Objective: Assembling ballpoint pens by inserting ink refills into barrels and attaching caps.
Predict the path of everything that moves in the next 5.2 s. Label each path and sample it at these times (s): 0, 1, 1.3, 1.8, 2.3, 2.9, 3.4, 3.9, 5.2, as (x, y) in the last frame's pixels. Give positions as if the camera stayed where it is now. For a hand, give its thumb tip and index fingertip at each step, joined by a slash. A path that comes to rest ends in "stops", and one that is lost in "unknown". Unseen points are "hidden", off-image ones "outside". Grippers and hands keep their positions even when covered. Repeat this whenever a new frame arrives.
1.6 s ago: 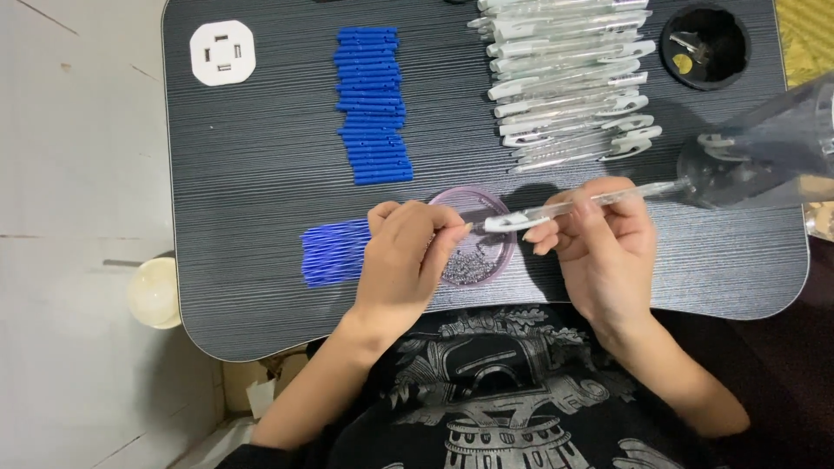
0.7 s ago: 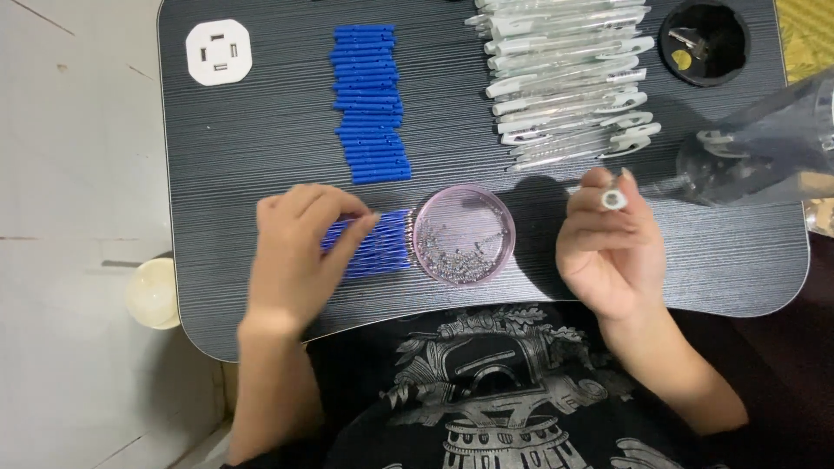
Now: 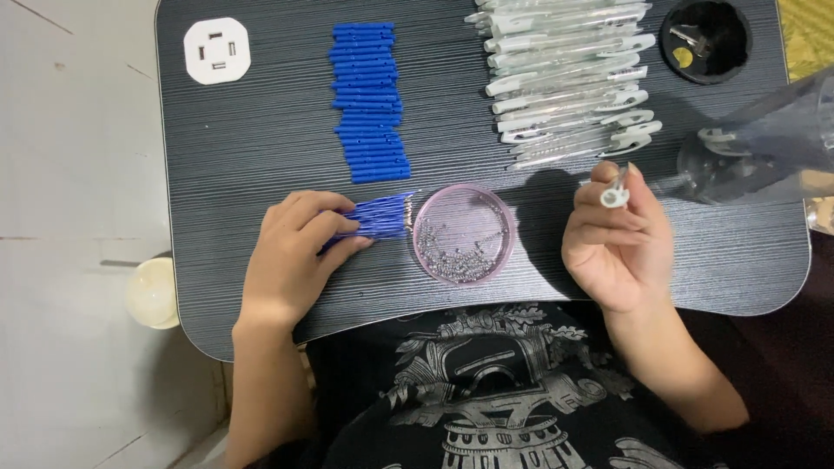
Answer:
clear pen barrel with white clip: (618, 186) (555, 218) (554, 203) (602, 192) (570, 202) (540, 248) (541, 253) (667, 284) hidden
thin blue ink refill: hidden (425, 244) (520, 212) (599, 193) (580, 200) (559, 244) (561, 254) (700, 288) hidden
blue plastic pen cap: (380, 179) (380, 179) (380, 179) (380, 181) (438, 209) (469, 253) (467, 247) (531, 269) hidden
left hand: (362, 240)/(353, 233) (410, 247)/(418, 244) (377, 278)/(370, 190) (365, 185)/(367, 190) (409, 207)/(420, 214) (446, 256)/(438, 232) (443, 240)/(447, 250) (476, 283)/(481, 287) (458, 308)/(474, 274)
right hand: (629, 171)/(613, 175) (562, 212)/(560, 212) (577, 195)/(567, 195) (617, 180)/(603, 177) (578, 195)/(574, 201) (536, 251)/(543, 243) (540, 256)/(543, 249) (658, 286)/(653, 271) unknown

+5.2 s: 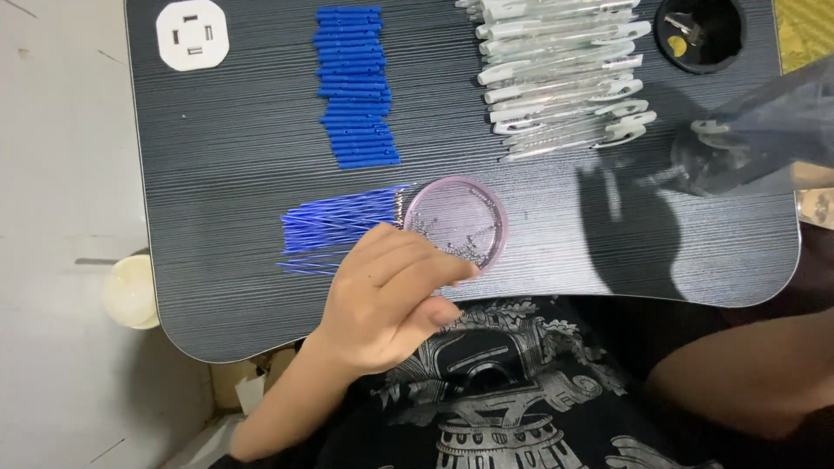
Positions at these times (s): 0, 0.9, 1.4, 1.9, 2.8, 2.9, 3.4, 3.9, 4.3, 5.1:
clear pen barrel with white clip: hidden hidden hidden hidden (611, 228) (611, 228) (672, 211) (620, 203) (552, 224) (620, 194)
pile of clear pen barrels: (560, 69) (566, 97) (569, 110) (577, 128) (583, 116) stops
left hand: (452, 313)/(468, 275) (439, 295)/(456, 273) (425, 295)/(446, 271) (393, 271)/(416, 256) (478, 232)/(469, 241) (482, 233)/(480, 241) (486, 250)/(493, 248) (489, 254)/(495, 250) (487, 302)/(477, 249) (361, 273)/(357, 259)

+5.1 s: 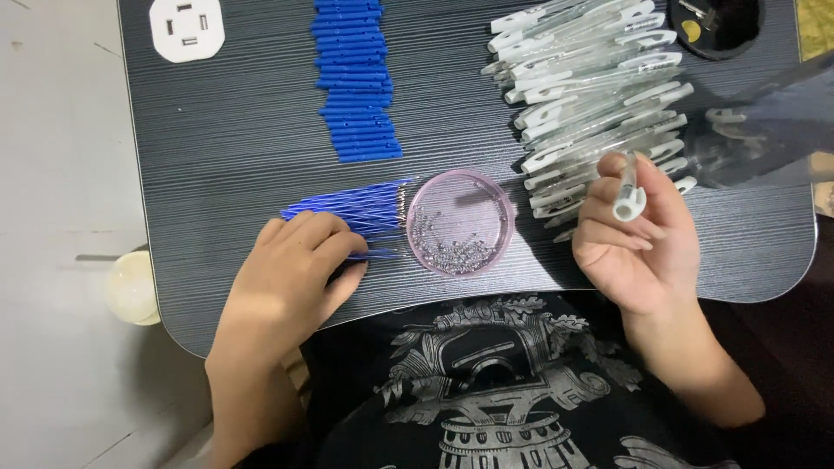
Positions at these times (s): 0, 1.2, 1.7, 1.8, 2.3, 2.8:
clear pen barrel with white clip: (629, 186) (565, 213) (526, 243) (563, 233) (574, 224) (572, 189)
thin blue ink refill: (349, 257) (437, 249) (531, 233) (564, 222) (578, 215) (585, 187)
blue plastic pen cap: (370, 158) (370, 158) (370, 158) (372, 159) (382, 165) (449, 204)
left hand: (362, 268)/(358, 254) (427, 249)/(429, 260) (308, 230)/(362, 252) (396, 172)/(394, 183) (361, 172)/(359, 174) (407, 209)/(426, 214)
right hand: (634, 160)/(628, 170) (599, 198)/(596, 208) (548, 215)/(537, 214) (574, 208)/(567, 210) (593, 198)/(584, 198) (621, 184)/(608, 184)

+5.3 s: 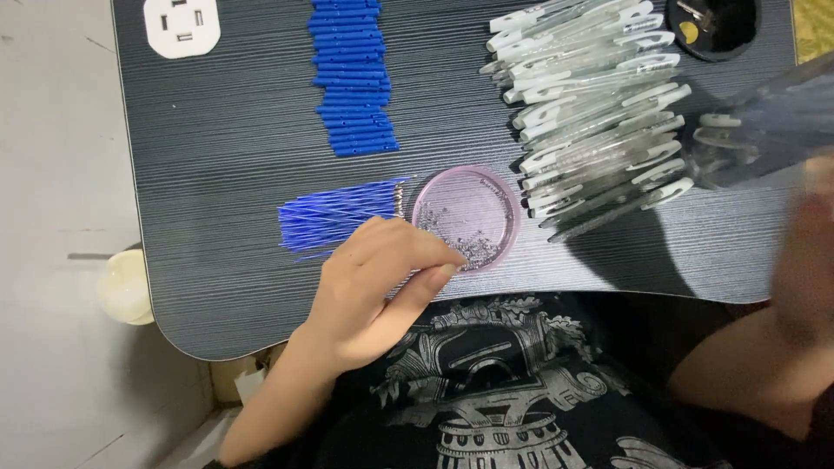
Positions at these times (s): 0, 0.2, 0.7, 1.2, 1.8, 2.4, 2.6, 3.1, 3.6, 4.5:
clear pen barrel with white clip: (622, 211) (622, 211) (637, 232) (625, 206) (642, 187) (649, 183) (650, 182) (644, 182) (642, 183) (556, 206)
bunch of blue ink refills: (339, 216) (339, 216) (339, 216) (339, 216) (339, 216) (339, 216) (352, 205) (351, 201) (350, 201) (342, 206)
left hand: (444, 265)/(454, 269) (456, 242)/(454, 250) (488, 242)/(477, 245) (495, 257)/(491, 243) (389, 238)/(381, 233) (347, 242)/(343, 246) (347, 238)/(337, 236) (345, 237)/(348, 240) (352, 230)/(344, 212) (401, 240)/(386, 253)
right hand: (754, 190)/(746, 197) (611, 241)/(610, 227) (635, 225)/(647, 222) (652, 190)/(651, 191) (646, 169)/(644, 172) (656, 166)/(650, 166) (657, 163)/(653, 166) (654, 165)/(645, 165) (652, 166)/(644, 165) (587, 194)/(585, 199)

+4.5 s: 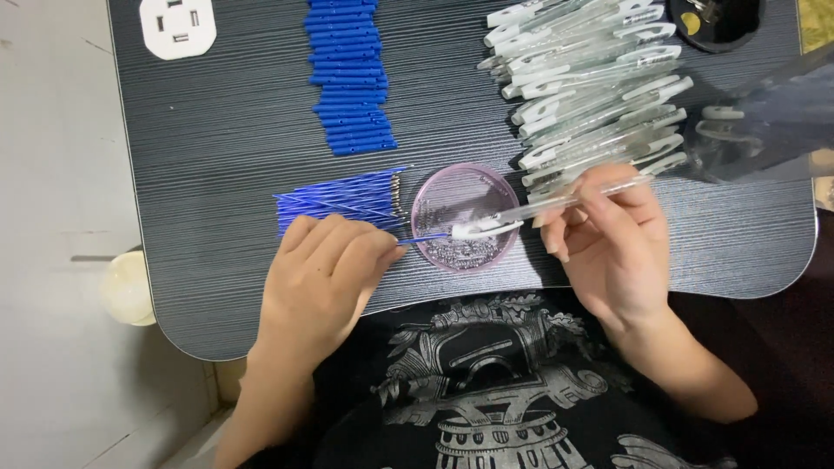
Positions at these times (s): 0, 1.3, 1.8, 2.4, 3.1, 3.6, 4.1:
clear pen barrel with white clip: (554, 205) (564, 192) (562, 192) (536, 241) (518, 258) hidden hidden
thin blue ink refill: (407, 241) (575, 187) (578, 189) (553, 238) (541, 257) hidden hidden
blue plastic pen cap: (364, 151) (380, 156) (447, 214) (449, 247) (456, 259) hidden hidden
left hand: (397, 241)/(382, 254) (365, 164)/(355, 167) (403, 230)/(425, 214) (419, 256)/(426, 235) (416, 265)/(427, 249) (498, 348)/(509, 300) (486, 325)/(495, 290)
right hand: (585, 192)/(583, 197) (598, 180)/(585, 178) (608, 181)/(596, 187) (568, 246)/(564, 238) (537, 262)/(535, 250) unknown

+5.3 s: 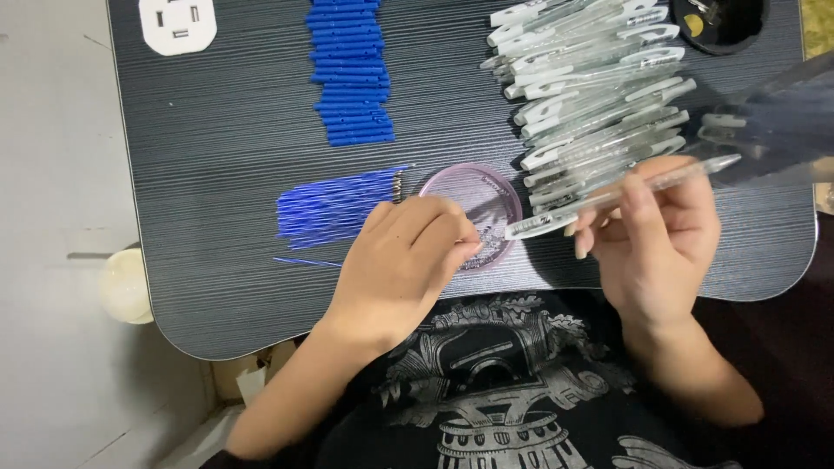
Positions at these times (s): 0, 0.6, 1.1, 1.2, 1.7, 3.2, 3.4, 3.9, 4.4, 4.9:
clear pen barrel with white clip: (623, 197) (582, 209) (595, 195) (601, 189) (598, 194) (581, 196) (581, 198) (570, 187) (538, 229) (506, 278)
thin blue ink refill: (328, 264) (328, 264) (328, 264) (328, 264) (375, 263) (588, 190) (588, 192) (586, 185) (562, 222) (532, 287)
blue plastic pen cap: (361, 141) (361, 141) (361, 141) (361, 141) (361, 141) (361, 141) (368, 149) (450, 202) (470, 245) (462, 261)
left hand: (470, 240)/(464, 244) (473, 252)/(466, 253) (400, 260)/(393, 255) (362, 264)/(363, 260) (358, 261)/(353, 278) (343, 164)/(338, 152) (345, 164)/(338, 156) (408, 219)/(407, 206) (421, 257)/(436, 252) (427, 253)/(426, 254)
right hand: (631, 182)/(632, 189) (597, 194)/(590, 205) (607, 176)/(595, 181) (615, 172)/(605, 175) (613, 176)/(600, 177) (603, 180)/(593, 179) (602, 180)/(593, 180) (597, 182)/(586, 188) (563, 218)/(560, 224) (559, 314)/(545, 297)

